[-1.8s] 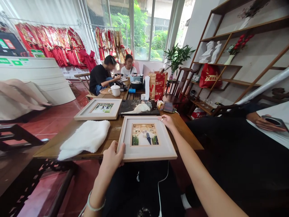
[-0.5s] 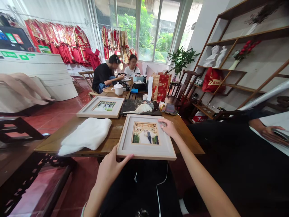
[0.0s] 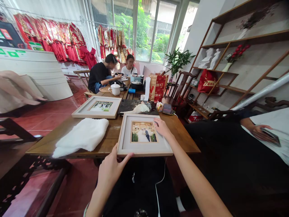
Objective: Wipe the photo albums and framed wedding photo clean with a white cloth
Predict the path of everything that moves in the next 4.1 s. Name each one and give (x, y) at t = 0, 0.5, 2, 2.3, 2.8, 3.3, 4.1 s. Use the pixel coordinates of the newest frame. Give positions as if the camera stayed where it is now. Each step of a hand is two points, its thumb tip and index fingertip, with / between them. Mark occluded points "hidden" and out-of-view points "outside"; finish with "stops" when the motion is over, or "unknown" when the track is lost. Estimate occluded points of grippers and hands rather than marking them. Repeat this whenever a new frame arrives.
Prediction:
white cloth: (83, 136) (83, 136) (123, 118) (124, 136) (127, 119) (131, 139) (143, 125)
left hand: (130, 152)/(120, 144) (109, 147)/(106, 140) (131, 124)/(135, 115) (132, 151)/(140, 135) (136, 127)/(139, 118) (140, 154)/(147, 138) (152, 136)/(154, 125)

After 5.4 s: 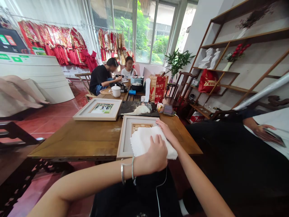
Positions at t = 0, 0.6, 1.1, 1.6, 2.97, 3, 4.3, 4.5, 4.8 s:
white cloth: (153, 143) (129, 131) (127, 140) (126, 134) (128, 124) (129, 123) (139, 121) (143, 129) (151, 156)
left hand: (165, 157)/(165, 141) (137, 139)/(140, 128) (136, 154)/(141, 139) (134, 146)/(139, 131) (137, 135)/(141, 123) (138, 133)/(142, 122) (147, 132)/(150, 120) (153, 141)/(154, 129) (166, 176)/(165, 151)

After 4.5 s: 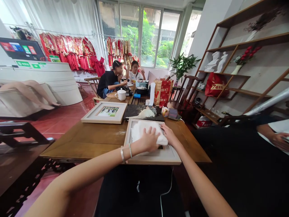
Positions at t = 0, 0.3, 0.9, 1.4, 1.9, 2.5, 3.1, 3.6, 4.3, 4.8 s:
white cloth: (149, 133) (157, 162) (154, 142) (155, 155) (145, 128) (150, 138) (149, 135) (151, 137) (137, 133) (137, 136)
left hand: (159, 146)/(160, 134) (173, 185)/(172, 158) (166, 153)/(163, 137) (167, 169)/(169, 151) (151, 137)/(156, 129) (158, 149)/(158, 144) (157, 145)/(158, 134) (161, 148)/(160, 137) (146, 144)/(149, 131) (147, 149)/(148, 138)

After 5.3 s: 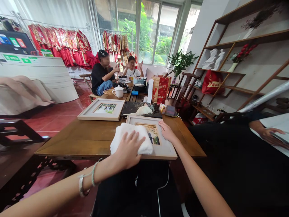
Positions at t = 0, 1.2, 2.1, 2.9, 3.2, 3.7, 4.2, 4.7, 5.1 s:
white cloth: (131, 140) (140, 146) (147, 142) (135, 118) (133, 130) (134, 138) (134, 118) (135, 147) (136, 133)
left hand: (139, 155)/(145, 139) (153, 158)/(154, 141) (157, 159)/(160, 143) (142, 128)/(144, 117) (140, 141)/(144, 131) (142, 153)/(147, 137) (141, 127)/(144, 118) (144, 163)/(151, 145) (144, 146)/(150, 134)

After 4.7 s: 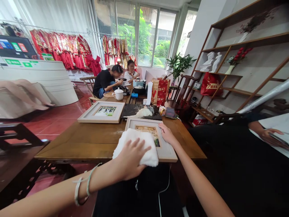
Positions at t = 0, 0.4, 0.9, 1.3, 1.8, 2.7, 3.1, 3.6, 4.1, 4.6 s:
white cloth: (136, 149) (137, 135) (137, 128) (147, 147) (147, 130) (153, 146) (148, 130) (148, 123) (144, 148) (133, 127)
left hand: (144, 165)/(151, 147) (144, 149)/(150, 136) (144, 140)/(148, 129) (158, 162)/(160, 147) (155, 143)/(157, 130) (166, 160)/(164, 143) (153, 138)/(158, 130) (152, 131)/(158, 127) (151, 162)/(157, 149) (138, 138)/(142, 127)

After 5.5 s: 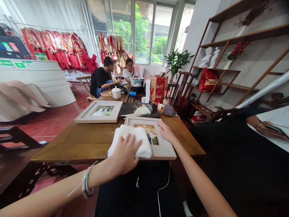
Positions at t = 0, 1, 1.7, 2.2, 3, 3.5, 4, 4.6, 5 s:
white cloth: (131, 142) (133, 126) (135, 137) (134, 121) (142, 139) (141, 122) (152, 144) (145, 127) (147, 129)
left hand: (137, 157)/(141, 142) (141, 136)/(145, 126) (141, 150)/(147, 135) (141, 131)/(144, 121) (150, 153)/(155, 138) (146, 133)/(150, 122) (164, 159)/(163, 144) (150, 137)/(157, 128) (156, 140)/(155, 129)

